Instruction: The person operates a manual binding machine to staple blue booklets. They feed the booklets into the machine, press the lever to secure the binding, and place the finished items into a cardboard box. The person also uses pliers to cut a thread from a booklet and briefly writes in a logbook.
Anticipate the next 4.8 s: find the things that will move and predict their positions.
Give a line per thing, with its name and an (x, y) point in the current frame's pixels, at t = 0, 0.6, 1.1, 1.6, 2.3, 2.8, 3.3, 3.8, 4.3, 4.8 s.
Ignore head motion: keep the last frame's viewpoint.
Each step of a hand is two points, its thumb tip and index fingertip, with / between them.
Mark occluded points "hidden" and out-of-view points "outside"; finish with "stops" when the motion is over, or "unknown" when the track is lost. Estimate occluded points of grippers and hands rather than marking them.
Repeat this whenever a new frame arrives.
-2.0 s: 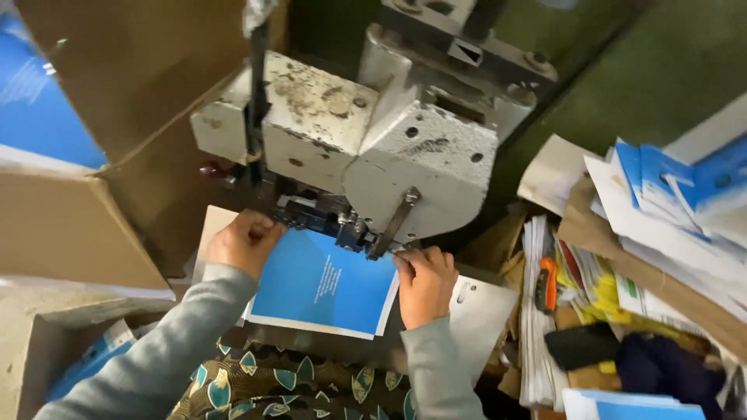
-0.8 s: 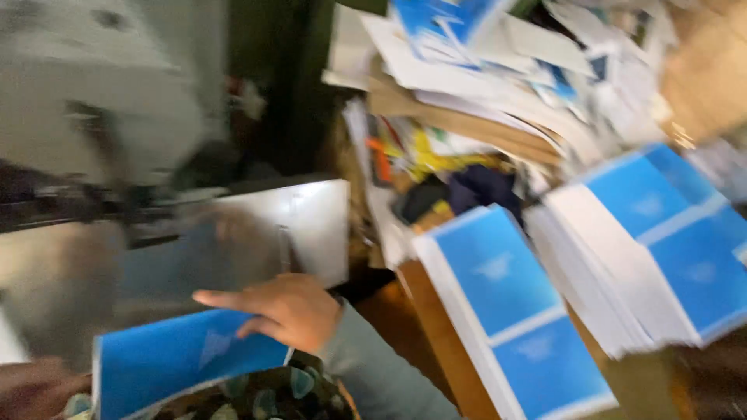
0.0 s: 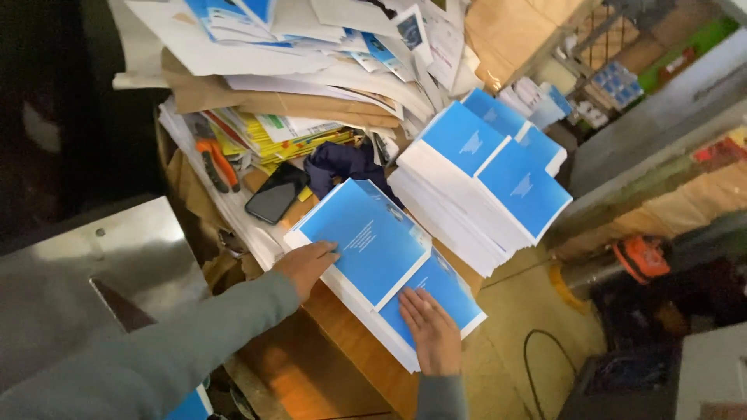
blue booklet: (391, 278) (334, 232) (93, 298) (70, 311) (96, 361) (84, 300) outside outside outside outside
left hand: (304, 284)/(338, 254) (309, 251)/(319, 215) outside/(3, 312) outside outside outside outside outside outside outside
right hand: (423, 300)/(418, 290) (370, 274)/(379, 279) (125, 300)/(124, 286) (63, 305)/(70, 281) (188, 296)/(240, 328) (182, 243)/(198, 244) outside outside outside (134, 331)/(141, 290)

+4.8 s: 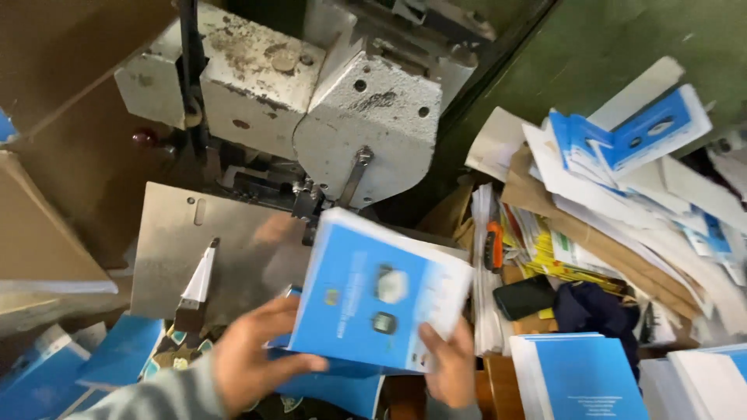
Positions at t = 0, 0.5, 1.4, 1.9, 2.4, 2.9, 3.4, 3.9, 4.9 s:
blue booklet: (379, 297) (451, 306) (401, 263) (406, 256) (404, 258) (404, 259) (406, 258) stops
left hand: (324, 357)/(334, 337) (400, 303)/(431, 305) (396, 294)/(417, 267) (410, 297)/(429, 250) (406, 299)/(424, 252) (407, 299)/(425, 250) (407, 299)/(426, 252) (410, 297)/(426, 251) (415, 283)/(438, 256)
right hand: (427, 328)/(435, 303) (535, 383)/(526, 362) (446, 298)/(452, 293) (445, 267)/(444, 262) (441, 260)/(434, 262) (450, 258)/(450, 262) (446, 256)/(440, 267) (447, 258)/(449, 269) (477, 271)/(483, 265)

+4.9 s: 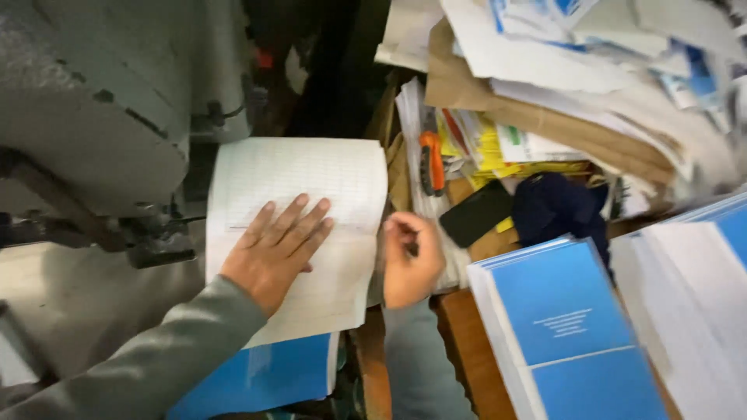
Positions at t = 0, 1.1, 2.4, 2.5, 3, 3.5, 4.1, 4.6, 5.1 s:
blue booklet: (298, 237) (295, 232) (298, 230) (298, 230) (298, 230) (299, 235) (301, 236) (303, 245) (301, 291)
orange-handled pliers: (431, 160) (384, 281) (368, 279) (368, 279) (369, 279) (373, 293) (413, 233) (409, 230) (425, 270)
left hand: (315, 263)/(332, 222) (312, 260)/(327, 217) (316, 259)/(327, 219) (316, 260)/(327, 218) (316, 258)/(328, 218) (317, 264)/(331, 223) (319, 265)/(334, 233) (325, 271)/(330, 249) (309, 313)/(319, 309)
right hand: (394, 221)/(397, 214) (392, 299)/(376, 284) (378, 298)/(366, 307) (377, 296)/(369, 308) (379, 292)/(369, 310) (385, 302)/(363, 320) (383, 266)/(399, 238) (369, 270)/(399, 234) (370, 316)/(384, 272)

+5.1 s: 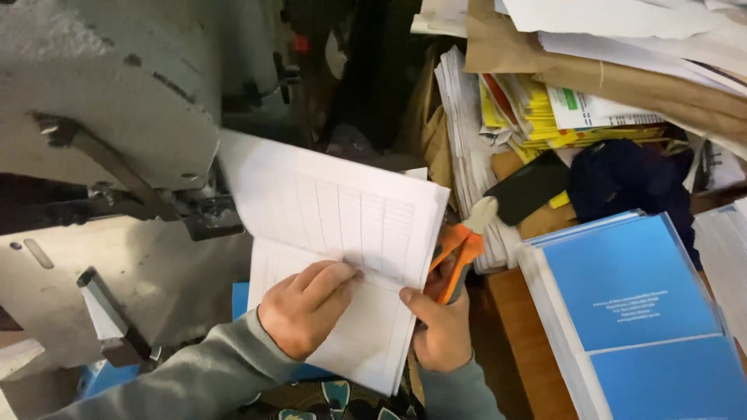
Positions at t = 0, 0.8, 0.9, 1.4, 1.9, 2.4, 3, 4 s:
blue booklet: (336, 262) (319, 292) (318, 297) (322, 302) (319, 300) (316, 303) (360, 315) (230, 294)
orange-handled pliers: (462, 245) (420, 285) (421, 288) (420, 298) (421, 298) (416, 299) (480, 265) (479, 133)
left hand: (343, 284)/(353, 281) (302, 328)/(320, 321) (300, 332)/(318, 326) (311, 338)/(318, 341) (305, 342)/(305, 343) (307, 340)/(307, 339) (246, 306)/(311, 310) (185, 313)/(178, 310)
right hand: (404, 290)/(420, 248) (363, 330)/(376, 281) (359, 333)/(377, 282) (358, 343)/(375, 291) (362, 346)/(370, 301) (359, 349)/(372, 297) (432, 326)/(428, 264) (491, 149)/(494, 141)

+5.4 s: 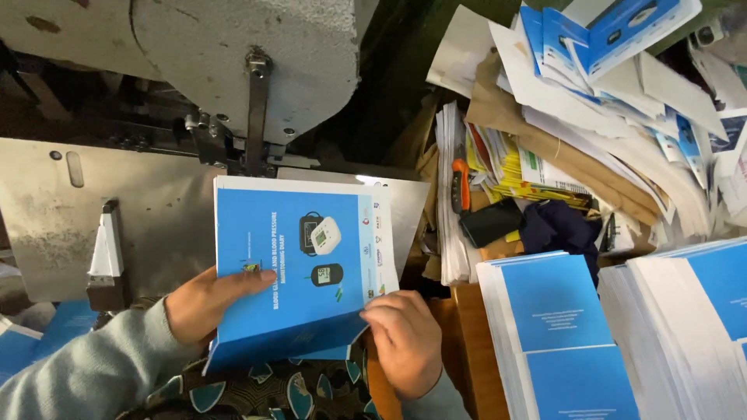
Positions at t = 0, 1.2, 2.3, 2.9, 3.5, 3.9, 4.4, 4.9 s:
blue booklet: (303, 266) (293, 294) (287, 305) (286, 316) (315, 298) (385, 312) (420, 310) (459, 274)
left hand: (263, 273)/(279, 257) (264, 302)/(282, 305) (239, 333)/(262, 313) (245, 332)/(267, 314) (275, 310)/(292, 283) (305, 302)/(278, 224) (337, 280)/(375, 268) (409, 238)/(432, 241)
right hand: (365, 313)/(364, 312) (351, 348)/(353, 340) (352, 337)/(376, 315) (341, 356)/(345, 371) (434, 380)/(440, 334) (441, 363)/(452, 337) (409, 382)/(422, 328) (432, 273)/(458, 303)

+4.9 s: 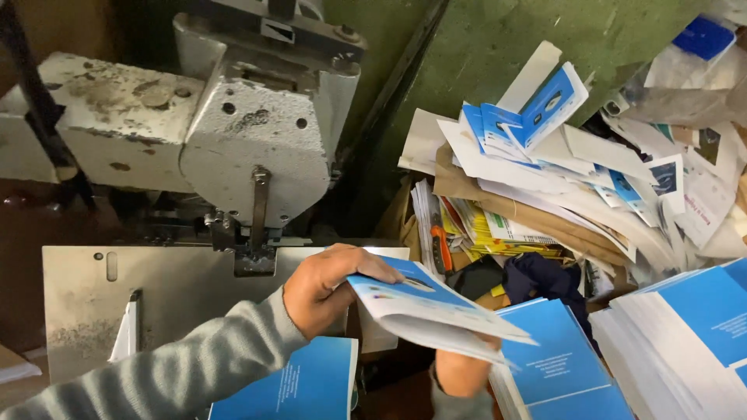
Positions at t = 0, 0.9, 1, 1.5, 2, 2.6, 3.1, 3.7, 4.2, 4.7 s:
blue booklet: (426, 309) (392, 296) (394, 300) (416, 307) (386, 347) (355, 342) (372, 279) (342, 302) (343, 302) (332, 299)
left hand: (375, 279)/(391, 279) (355, 267)/(361, 259) (354, 270)/(360, 264) (327, 280)/(338, 275) (308, 327)/(318, 312) (290, 316)/(286, 325) (310, 265)/(288, 296) (293, 293)/(288, 296) (294, 301)/(287, 304) (273, 303)/(276, 304)
right hand: (411, 317)/(438, 341) (379, 291)/(409, 286) (376, 287)/(408, 279) (443, 341)/(448, 333) (439, 331)/(452, 377) (431, 365)/(432, 347) (458, 306)/(456, 302) (406, 296)/(417, 295) (415, 295)/(423, 297) (401, 293)/(411, 294)

